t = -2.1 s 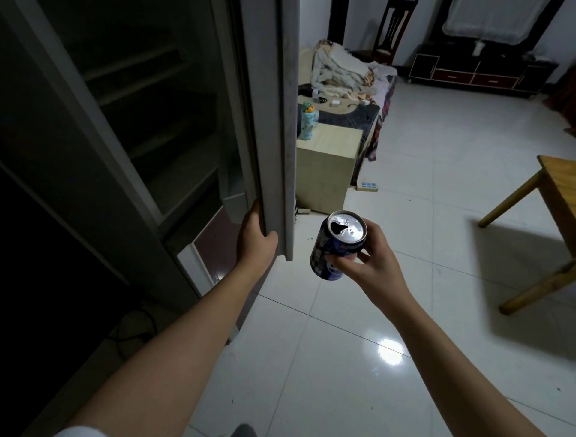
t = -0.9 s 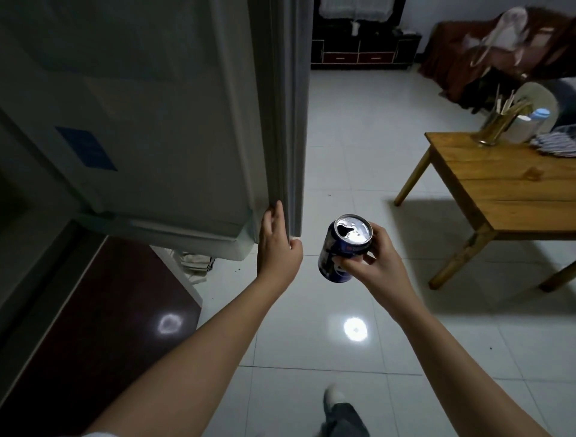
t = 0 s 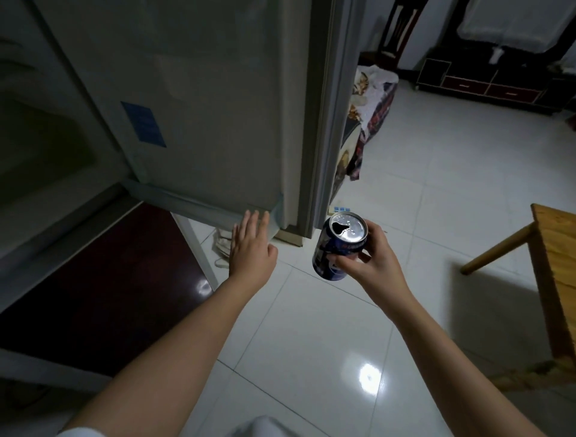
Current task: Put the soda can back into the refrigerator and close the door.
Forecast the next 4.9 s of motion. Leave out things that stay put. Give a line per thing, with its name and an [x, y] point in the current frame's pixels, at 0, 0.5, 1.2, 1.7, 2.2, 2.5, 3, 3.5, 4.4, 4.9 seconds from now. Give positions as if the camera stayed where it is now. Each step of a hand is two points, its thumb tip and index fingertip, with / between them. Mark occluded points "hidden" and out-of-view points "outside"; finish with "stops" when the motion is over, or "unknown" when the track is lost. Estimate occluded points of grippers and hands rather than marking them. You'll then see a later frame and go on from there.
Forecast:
blue Pepsi can: [339, 246] [237, 251] outside outside outside outside outside outside outside outside
left hand: [267, 239]/[263, 207] [186, 283]/[198, 283] outside outside outside outside outside outside outside outside
right hand: [330, 259]/[346, 221] [227, 272]/[236, 224] outside outside outside outside outside outside outside outside

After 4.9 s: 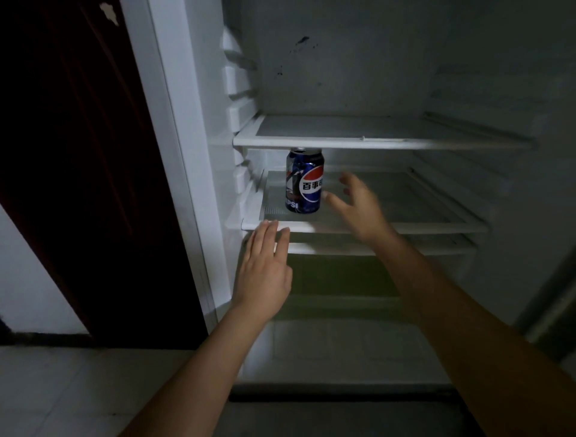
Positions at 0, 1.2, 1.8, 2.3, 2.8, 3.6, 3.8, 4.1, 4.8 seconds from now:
maroon upper refrigerator door: outside outside outside outside outside outside outside outside [482, 402]
left hand: [280, 264]/[283, 228] outside unknown
right hand: [321, 192]/[340, 168] outside unknown

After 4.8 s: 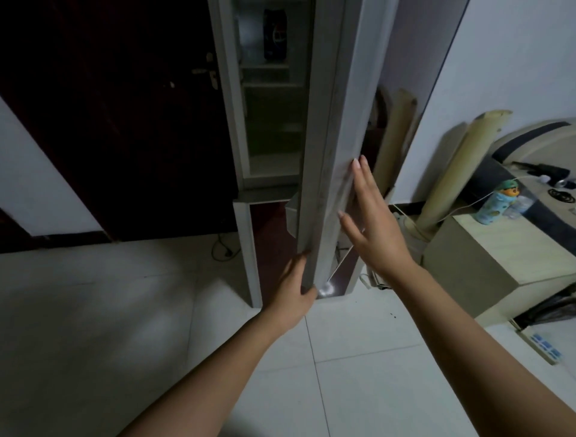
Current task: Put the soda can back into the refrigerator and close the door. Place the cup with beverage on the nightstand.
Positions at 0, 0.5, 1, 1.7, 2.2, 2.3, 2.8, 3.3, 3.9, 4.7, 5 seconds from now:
maroon upper refrigerator door: [364, 126] [344, 93] [313, 78] [310, 77] [299, 113] [299, 113] [299, 113] [299, 113] [299, 113] hidden hidden
left hand: [317, 282]/[312, 246] [255, 234]/[247, 201] [234, 190]/[224, 166] [222, 175]/[225, 154] [208, 175]/[220, 160] [206, 179]/[219, 164] [220, 235]/[234, 212] [271, 310]/[285, 289] outside/[427, 428] unknown
right hand: [335, 211]/[358, 158] [273, 167]/[271, 119] [259, 140]/[247, 106] [250, 142]/[247, 102] [244, 184]/[255, 161] [245, 196]/[255, 173] [252, 276]/[272, 250] [308, 405]/[350, 391] outside unknown

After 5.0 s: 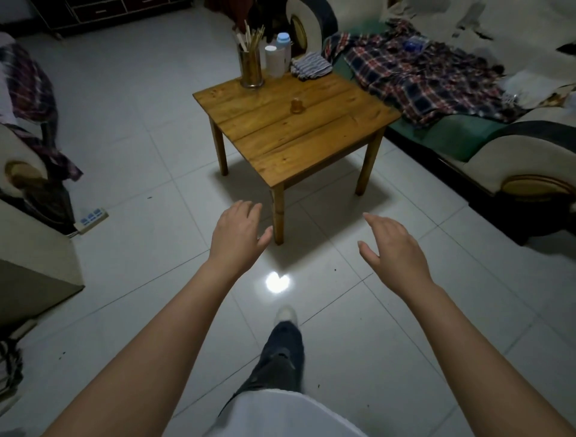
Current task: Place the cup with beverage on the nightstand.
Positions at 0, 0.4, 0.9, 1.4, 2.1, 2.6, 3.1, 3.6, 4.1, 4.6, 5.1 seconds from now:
clear plastic cup with amber drink: [297, 105] [297, 105] [297, 105] [297, 105] [297, 105] [296, 103] [295, 102] [295, 82] [299, 57] [287, 53] [248, 88]
left hand: [270, 226]/[256, 202] [292, 144]/[282, 131] [296, 98]/[285, 89] [313, 80]/[300, 75] [296, 98]/[284, 94] [293, 119]/[281, 113] [292, 122]/[280, 115] [286, 101]/[291, 98] [287, 71]/[296, 74] [275, 70]/[288, 67] [233, 110]/[248, 109]
right hand: [360, 240]/[366, 212] [353, 149]/[358, 131] [347, 92]/[348, 78] [344, 66]/[336, 56] [316, 88]/[312, 77] [300, 106]/[297, 91] [294, 103]/[295, 93] [296, 83]/[295, 70] [303, 58]/[299, 43] [296, 55]/[286, 39] [257, 92]/[245, 71]

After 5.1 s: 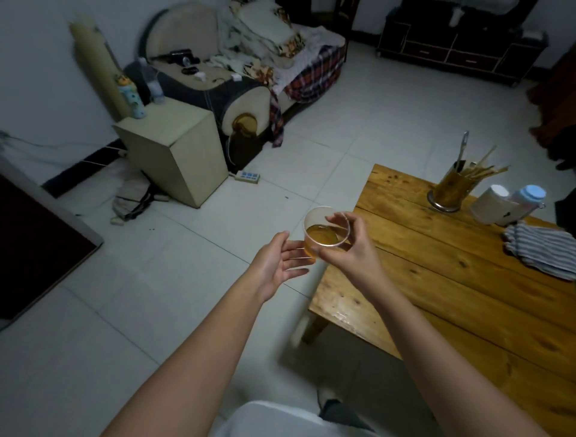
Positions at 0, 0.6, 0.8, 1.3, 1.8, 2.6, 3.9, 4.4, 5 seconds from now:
clear plastic cup with amber drink: [325, 231] [213, 212] [196, 185] [161, 120] [117, 91] [121, 67] [167, 110] [171, 116] [171, 117]
left hand: [287, 234]/[308, 246] [186, 225]/[207, 229] [173, 199]/[191, 204] [143, 133]/[159, 139] [104, 102]/[118, 108] [111, 73]/[119, 76] [153, 102]/[162, 110] [156, 107]/[164, 110] [155, 105]/[159, 109]
right hand: [310, 249]/[332, 215] [197, 226]/[213, 195] [181, 197]/[196, 171] [146, 124]/[160, 107] [101, 94]/[117, 79] [110, 68]/[122, 58] [161, 110]/[170, 105] [165, 115]/[174, 111] [174, 116]/[181, 109]

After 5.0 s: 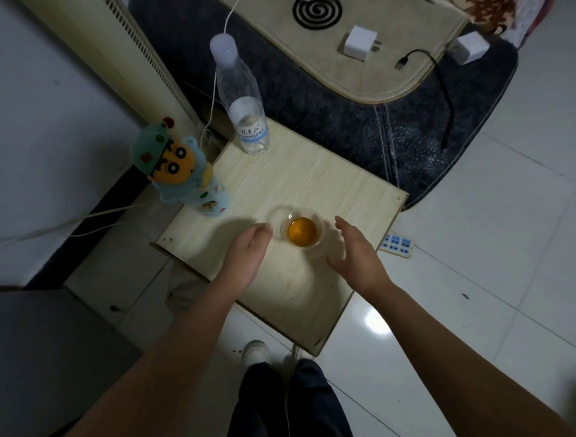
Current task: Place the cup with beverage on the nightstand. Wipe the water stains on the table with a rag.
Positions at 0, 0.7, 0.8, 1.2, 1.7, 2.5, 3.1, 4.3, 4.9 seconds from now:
left hand: [270, 226]/[277, 225] [283, 289]/[271, 214] [270, 323]/[264, 230] outside unknown
right hand: [324, 256]/[334, 215] [423, 334]/[405, 229] [428, 389]/[426, 266] outside unknown

